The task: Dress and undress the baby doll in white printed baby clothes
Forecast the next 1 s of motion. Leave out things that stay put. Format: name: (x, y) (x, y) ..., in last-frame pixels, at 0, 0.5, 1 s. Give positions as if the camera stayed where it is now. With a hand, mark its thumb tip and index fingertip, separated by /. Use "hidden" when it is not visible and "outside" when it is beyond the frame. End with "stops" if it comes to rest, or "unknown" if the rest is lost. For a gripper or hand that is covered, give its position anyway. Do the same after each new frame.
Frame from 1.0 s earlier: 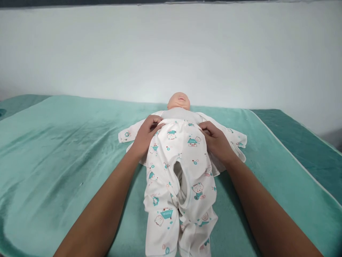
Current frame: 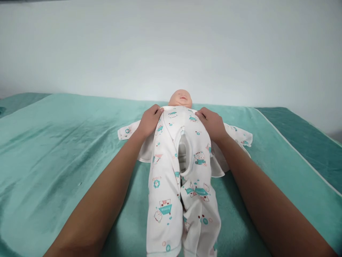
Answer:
left hand: (163, 108)/(160, 116) (164, 116)/(169, 110) (162, 131)/(165, 117)
right hand: (197, 113)/(198, 120) (197, 115)/(189, 112) (196, 137)/(191, 125)

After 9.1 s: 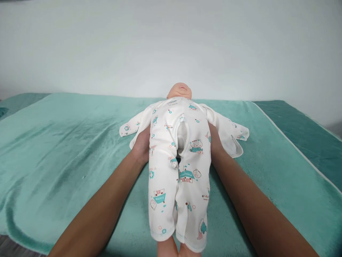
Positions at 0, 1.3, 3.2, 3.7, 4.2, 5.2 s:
right hand: (196, 126)/(197, 128) (195, 124)/(199, 129) (193, 123)/(192, 122) (197, 123)/(196, 124) (195, 123)/(194, 123) (191, 104)/(191, 107)

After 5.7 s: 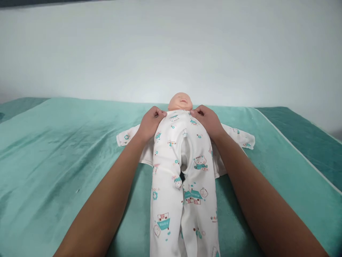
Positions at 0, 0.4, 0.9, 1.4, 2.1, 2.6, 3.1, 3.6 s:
white printed baby pants: (181, 177) (181, 181) (183, 201) (182, 202) (178, 236) (181, 209) (187, 248) (183, 225)
left hand: (166, 113)/(162, 116) (158, 137)/(162, 125) (152, 245)/(154, 236) outside outside outside outside outside
right hand: (191, 111)/(195, 116) (204, 137)/(198, 123) outside outside outside outside outside (230, 245)/(226, 249)

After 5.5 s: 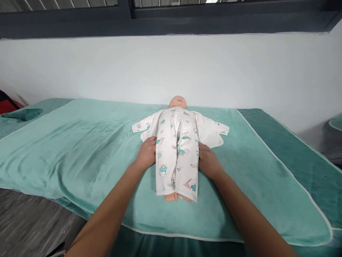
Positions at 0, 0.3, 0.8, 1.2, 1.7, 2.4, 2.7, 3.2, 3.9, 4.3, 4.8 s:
white printed baby shirt: (206, 128) (206, 128) (206, 130) (205, 130) (187, 122) (185, 124) (182, 124) (173, 122) (178, 124) (179, 130) (179, 132)
left hand: (164, 148)/(162, 154) (153, 148)/(157, 153) (148, 138)/(143, 135) (147, 139)/(145, 141) (146, 138)/(144, 140) (146, 138)/(144, 142) (149, 125)/(147, 131) (176, 138)/(182, 138) (168, 130)/(174, 128) (176, 104)/(178, 107) (178, 105)/(179, 106)
right hand: (192, 154)/(188, 158) (201, 154)/(194, 155) (216, 139)/(221, 140) (224, 133)/(225, 136) (181, 144)/(177, 143) (191, 141)/(193, 148) (187, 116)/(185, 114) (164, 111)/(170, 110) (182, 103)/(181, 103) (179, 107)/(185, 109) (183, 109)/(191, 112)

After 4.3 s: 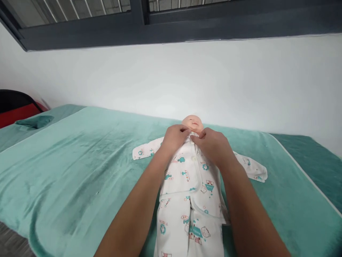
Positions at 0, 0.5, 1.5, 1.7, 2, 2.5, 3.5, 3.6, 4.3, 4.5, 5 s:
left hand: (190, 131)/(192, 134) (192, 131)/(193, 133) (195, 131)/(194, 132) (196, 132)/(192, 131) (195, 134)/(193, 132) (188, 139)/(191, 140) (192, 145)/(192, 149) (191, 145)/(191, 149) (193, 146)/(192, 153) (193, 148)/(191, 153) (188, 151)/(190, 154)
right hand: (194, 136)/(202, 140) (198, 138)/(211, 146) (196, 133)/(194, 132) (193, 135)/(194, 133) (193, 139)/(191, 134) (196, 146)/(200, 144) (195, 148)/(197, 149) (195, 148)/(196, 149) (191, 152)/(193, 151) (191, 153)/(191, 152) (187, 158)/(192, 147)

